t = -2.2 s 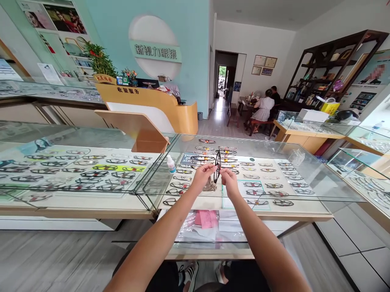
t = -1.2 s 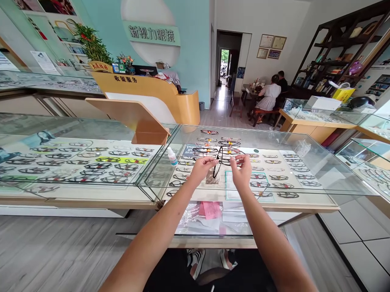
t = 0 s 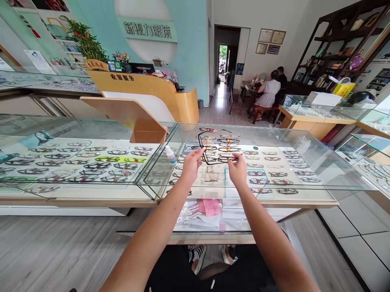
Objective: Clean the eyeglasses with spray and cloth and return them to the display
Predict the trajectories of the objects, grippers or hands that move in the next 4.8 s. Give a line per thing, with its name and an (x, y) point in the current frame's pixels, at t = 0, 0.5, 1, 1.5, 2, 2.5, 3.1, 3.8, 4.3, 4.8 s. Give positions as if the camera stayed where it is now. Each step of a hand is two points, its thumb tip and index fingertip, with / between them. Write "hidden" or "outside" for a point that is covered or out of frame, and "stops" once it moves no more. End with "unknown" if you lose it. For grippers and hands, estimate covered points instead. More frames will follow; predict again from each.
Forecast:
black-framed eyeglasses: (206, 148) (208, 148) (216, 152) (220, 154) (231, 150) (231, 151) (216, 161) (215, 161) (226, 156) (227, 155)
small white spray bottle: (171, 155) (171, 155) (171, 155) (171, 155) (168, 152) (169, 150) (193, 159) (202, 162) (205, 164) (172, 152)
left hand: (205, 149)/(203, 151) (208, 150)/(206, 151) (216, 155)/(214, 156) (219, 158)/(219, 158) (174, 149)/(163, 142) (179, 149)/(173, 149) (185, 144)/(195, 166) (203, 151)/(204, 169) (209, 156)/(206, 171) (178, 153)/(174, 149)
right hand: (230, 160)/(232, 155) (229, 158)/(232, 152) (215, 166)/(221, 152) (217, 163)/(216, 157) (226, 158)/(226, 152) (230, 157)/(226, 153) (215, 168)/(209, 166) (215, 168)/(210, 166) (225, 161)/(220, 157) (226, 161)/(222, 157)

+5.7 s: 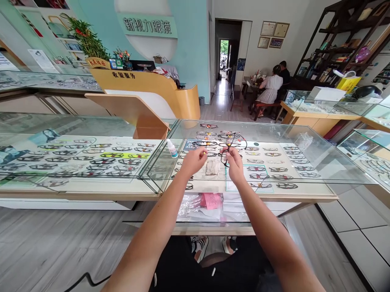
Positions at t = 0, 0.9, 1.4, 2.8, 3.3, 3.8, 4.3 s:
black-framed eyeglasses: (228, 149) (219, 154) (214, 156) (212, 159) stops
beige cleaning cloth: (212, 167) (205, 155) (204, 149) (211, 151) stops
left hand: (205, 155)/(207, 155) (202, 153)/(200, 148) (204, 147)/(200, 143) (212, 147)/(205, 150) (211, 146)/(210, 151) (212, 154)/(209, 154) (208, 148)/(208, 154)
right hand: (227, 153)/(223, 150) (219, 158)/(215, 156) (215, 161)/(210, 161) (211, 163)/(210, 167) (210, 163)/(209, 167) (212, 160)/(210, 168) (213, 159)/(209, 167)

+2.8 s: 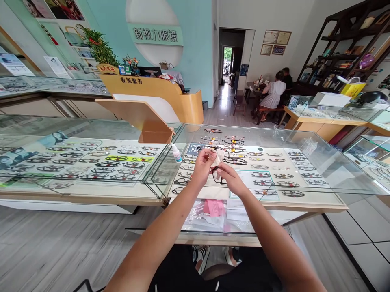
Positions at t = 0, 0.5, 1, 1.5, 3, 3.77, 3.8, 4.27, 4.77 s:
left hand: (218, 153)/(211, 156) (217, 152)/(216, 157) (219, 160)/(215, 160) stops

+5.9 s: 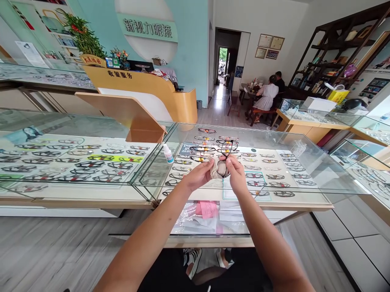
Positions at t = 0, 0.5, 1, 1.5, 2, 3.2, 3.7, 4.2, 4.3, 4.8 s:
left hand: (214, 159)/(221, 166) (207, 153)/(222, 157) (218, 161)/(223, 162) (223, 168)/(223, 166) (222, 167)/(224, 165) (222, 170)/(221, 171) (222, 168)/(223, 171) (220, 164)/(220, 172) (221, 164)/(220, 172) (222, 167)/(221, 168)
right hand: (227, 159)/(219, 162) (227, 158)/(219, 163) (224, 160)/(218, 166) (223, 160)/(218, 168) (224, 160)/(218, 168) (225, 160)/(220, 168) (225, 160)/(218, 167) (220, 163)/(221, 176) (220, 163)/(221, 176) (221, 162)/(220, 172)

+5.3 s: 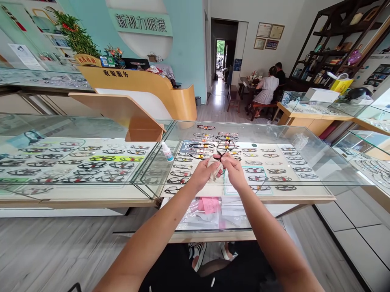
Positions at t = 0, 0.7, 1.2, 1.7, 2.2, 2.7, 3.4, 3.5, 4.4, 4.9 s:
black-framed eyeglasses: (221, 157) (223, 156) (224, 156) (222, 157) (221, 157) (221, 157) (237, 154) (238, 154) (246, 144) (213, 122)
beige cleaning cloth: (214, 168) (217, 166) (217, 166) (216, 166) (214, 166) (214, 165) (214, 171) (213, 172) (212, 203) (212, 203)
left hand: (221, 162)/(220, 162) (223, 167)/(224, 163) (221, 164)/(223, 167) (219, 160)/(222, 165) (218, 159)/(221, 161) (220, 161)/(221, 161) (221, 167)/(217, 163) (221, 172)/(216, 161) (226, 156)/(208, 119) (186, 136)/(164, 103)
right hand: (221, 158)/(218, 167) (223, 157)/(220, 165) (224, 155)/(218, 161) (223, 157)/(217, 164) (221, 158)/(217, 169) (220, 159)/(219, 165) (241, 153)/(236, 155) (242, 152)/(236, 156) (245, 123)/(241, 153) (267, 136)/(268, 107)

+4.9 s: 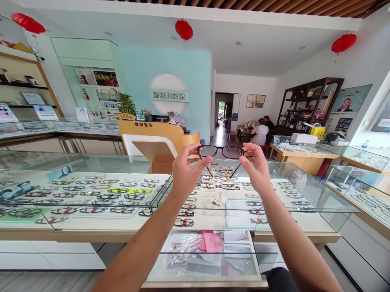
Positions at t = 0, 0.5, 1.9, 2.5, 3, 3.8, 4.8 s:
right hand: (241, 155)/(242, 146) (232, 160)/(239, 149) (232, 161)/(239, 146) (232, 161)/(237, 148) (233, 161)/(236, 149) (231, 161)/(239, 151) (230, 164)/(238, 149)

